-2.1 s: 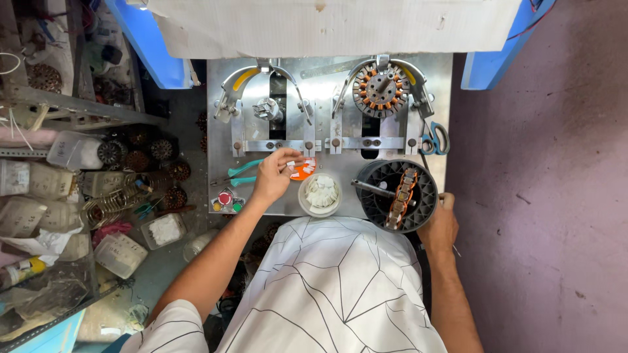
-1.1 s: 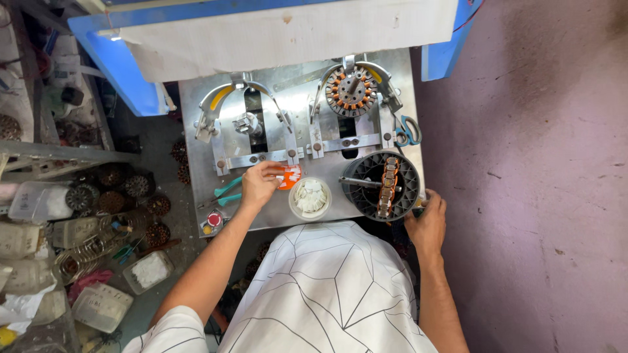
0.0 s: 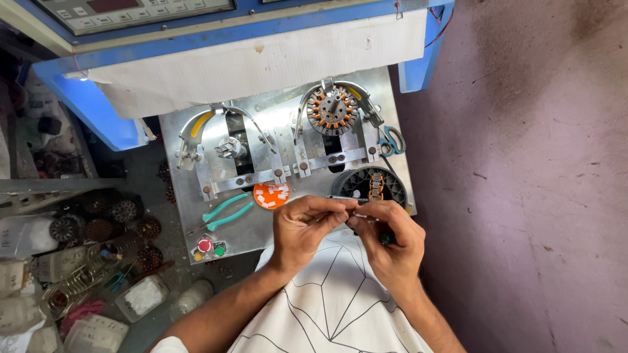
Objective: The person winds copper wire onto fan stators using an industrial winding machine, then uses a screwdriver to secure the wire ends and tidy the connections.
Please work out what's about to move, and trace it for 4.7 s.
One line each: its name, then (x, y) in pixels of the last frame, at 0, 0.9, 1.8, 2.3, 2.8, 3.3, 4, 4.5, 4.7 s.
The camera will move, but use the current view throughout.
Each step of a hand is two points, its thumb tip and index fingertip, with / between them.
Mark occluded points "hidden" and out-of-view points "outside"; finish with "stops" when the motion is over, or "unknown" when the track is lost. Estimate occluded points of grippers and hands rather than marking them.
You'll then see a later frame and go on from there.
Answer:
green-handled screwdriver: (385, 237) (403, 264) (403, 243) (415, 224) (404, 229) (422, 223) (438, 228) (430, 248) (419, 251)
copper-wound stator with shaft: (376, 190) (376, 190) (380, 219) stops
small white insulation piece: (351, 213) (379, 239) (388, 221) (387, 222) (386, 224) (386, 225) hidden hidden hidden
left hand: (342, 213)/(344, 205) (373, 239)/(376, 237) (378, 219)/(392, 206) (377, 218)/(389, 204) (375, 219)/(389, 205) (372, 235)/(389, 205) (379, 258)/(390, 183) (371, 224)/(393, 197) (373, 223)/(389, 203)
right hand: (353, 218)/(360, 210) (386, 242)/(387, 237) (390, 226)/(393, 221) (388, 222)/(391, 214) (384, 225)/(386, 217) (391, 226)/(392, 219) (435, 225)/(454, 203) (410, 235)/(455, 242) (402, 235)/(437, 254)

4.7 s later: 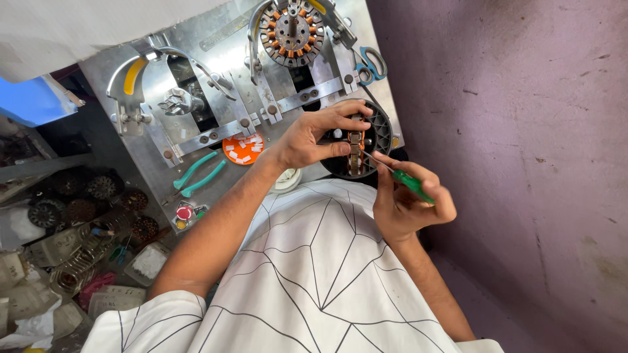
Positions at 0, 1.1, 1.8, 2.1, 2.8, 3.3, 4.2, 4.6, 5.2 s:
green-handled screwdriver: (402, 177) (434, 154) (435, 166) (437, 181) (391, 192) (397, 176) (378, 168) (400, 150) (395, 139)
small white insulation piece: hidden hidden hidden (235, 147) (355, 176) (372, 154) (361, 148) (364, 155) hidden
left hand: (350, 154)/(365, 128) (324, 137)/(319, 134) (237, 145)/(231, 141) (240, 147)/(232, 147) (350, 180)/(348, 174) (344, 151)/(352, 119) (353, 149)/(366, 132) (353, 153)/(367, 132) (351, 166)/(367, 133)
right hand: (383, 162)/(423, 177) (411, 150)/(463, 152) (415, 162)/(461, 154) (423, 167)/(456, 155) (360, 181)/(364, 174) (375, 159)/(380, 152) (363, 157)/(366, 148) (370, 155)/(371, 148) (366, 153)/(374, 144)

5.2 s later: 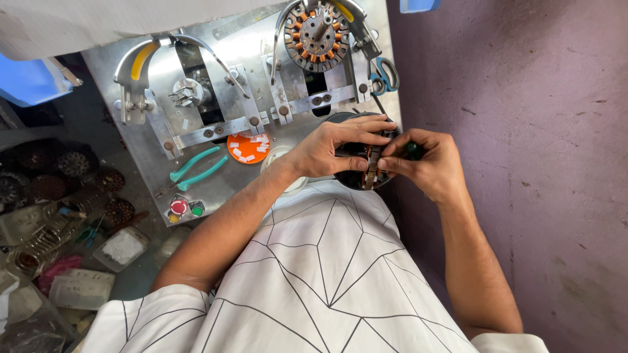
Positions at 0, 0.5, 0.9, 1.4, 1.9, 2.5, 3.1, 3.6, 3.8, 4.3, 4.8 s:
green-handled screwdriver: (412, 150) (442, 175) (423, 185) (442, 152) (421, 147) (448, 163) (423, 186) (402, 206) (411, 186) (399, 178) (399, 179)
copper-wound stator with shaft: (372, 163) (371, 156) (368, 156) (371, 158) (373, 157) (372, 142) (372, 142) (372, 142) (372, 142) (374, 155) (376, 155)
small white insulation piece: hidden hidden hidden hidden hidden hidden hidden (375, 187) (385, 169) (387, 155) (386, 157)
left hand: (369, 173)/(389, 143) (379, 193)/(393, 118) (369, 158)/(387, 132) (369, 154)/(387, 137) (374, 153)/(386, 133) (252, 143)/(251, 139) (341, 184)/(341, 176) (366, 186)/(370, 183) (373, 170)/(376, 160) (375, 159)/(388, 140) (374, 159)/(391, 138)
right hand: (381, 161)/(390, 153) (435, 173)/(473, 166) (403, 169)/(447, 188) (414, 152)/(472, 133) (404, 150)/(427, 131) (427, 161)/(476, 157) (353, 184)/(354, 174) (381, 186)/(383, 184) (392, 171)/(397, 164) (390, 159)/(396, 156) (387, 160)/(394, 159)

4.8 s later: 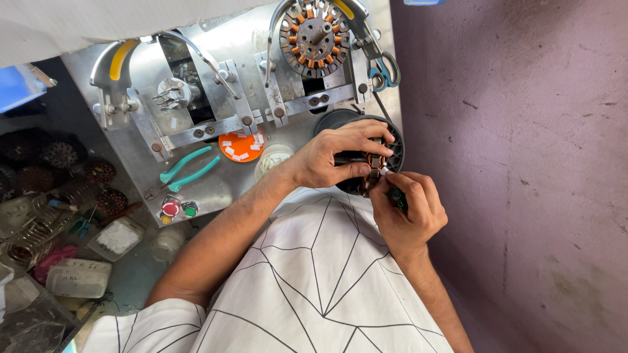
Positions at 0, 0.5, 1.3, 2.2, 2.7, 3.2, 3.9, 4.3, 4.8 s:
green-handled screwdriver: (396, 196) (399, 186) (414, 160) (437, 173) (433, 200) (416, 199) (434, 154) (500, 179) (440, 209)
left hand: (371, 174)/(389, 153) (371, 166)/(388, 154) (374, 203)/(394, 143) (380, 202)/(407, 133) (364, 172)/(389, 143) (364, 178)/(383, 154) (375, 168)/(388, 135) (250, 138)/(244, 133) (253, 146)/(249, 142)
right hand: (384, 174)/(392, 176) (384, 174)/(388, 168) (384, 164)/(386, 160) (453, 166)/(464, 158) (412, 188)/(469, 198) (397, 184)/(438, 193) (414, 159)/(464, 126) (471, 170)/(540, 173) (436, 187)/(455, 175)

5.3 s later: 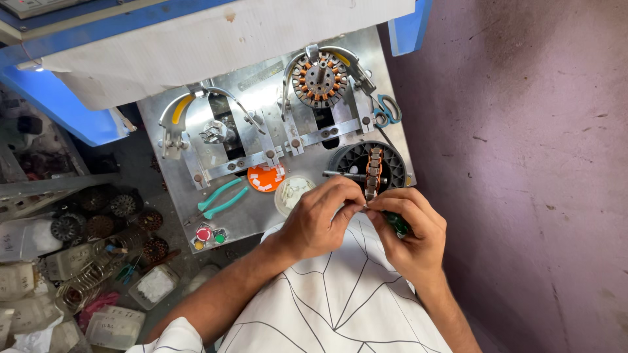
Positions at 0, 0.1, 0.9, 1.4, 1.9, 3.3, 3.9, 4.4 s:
green-handled screwdriver: (397, 224) (400, 219) (422, 213) (402, 214) (394, 219) (416, 178) (430, 206) (411, 220)
copper-wound stator with shaft: (374, 174) (374, 174) (377, 181) (375, 184) (374, 184) (364, 191) (372, 183) (377, 190)
small white insulation piece: (366, 207) (372, 206) (396, 188) (382, 191) (383, 192) hidden hidden hidden
left hand: (358, 204)/(358, 197) (364, 208)/(364, 200) (390, 208)/(392, 151) (367, 201)/(388, 172) (369, 198)/(385, 177) (366, 204)/(385, 168) (376, 210)/(391, 155) (372, 192)/(386, 174)
right hand: (370, 211)/(376, 203) (377, 210)/(382, 204) (400, 194)/(406, 190) (386, 196)/(392, 194) (382, 195)/(388, 194) (382, 190)/(392, 177) (409, 199)/(462, 200) (393, 203)/(424, 230)

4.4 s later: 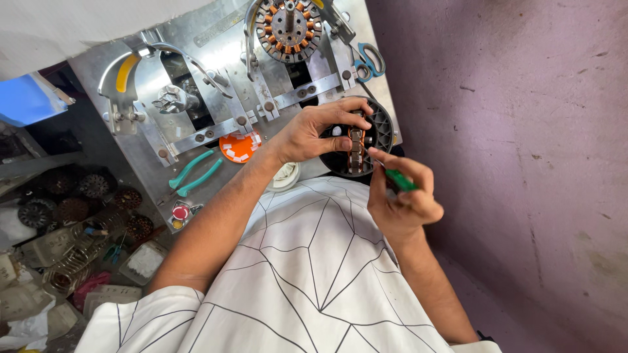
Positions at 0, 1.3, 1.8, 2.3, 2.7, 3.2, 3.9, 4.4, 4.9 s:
green-handled screwdriver: (394, 176) (462, 147) (432, 150) (360, 175) (367, 156) (342, 141) (412, 172) (413, 166) (409, 156)
copper-wound stator with shaft: (356, 145) (322, 137) (322, 137) (322, 137) (322, 137) (322, 137) (322, 137) (379, 140) (372, 132)
small white insulation piece: hidden hidden hidden (305, 149) (327, 152) (318, 156) (376, 152) (391, 143) (385, 137)
left hand: (351, 149)/(366, 127) (277, 114)/(274, 112) (240, 157)/(237, 154) (295, 157)/(294, 149) (321, 155)/(315, 147) (313, 159)/(311, 155) (352, 152)/(355, 117) (374, 149)/(388, 128) (375, 137)/(390, 121)
right hand: (375, 159)/(408, 186) (426, 137)/(479, 143) (409, 143)/(455, 144) (328, 168)/(326, 149) (330, 153)/(334, 144) (319, 150)/(320, 148) (379, 155)/(386, 150) (397, 148)/(402, 146) (390, 144)/(391, 137)

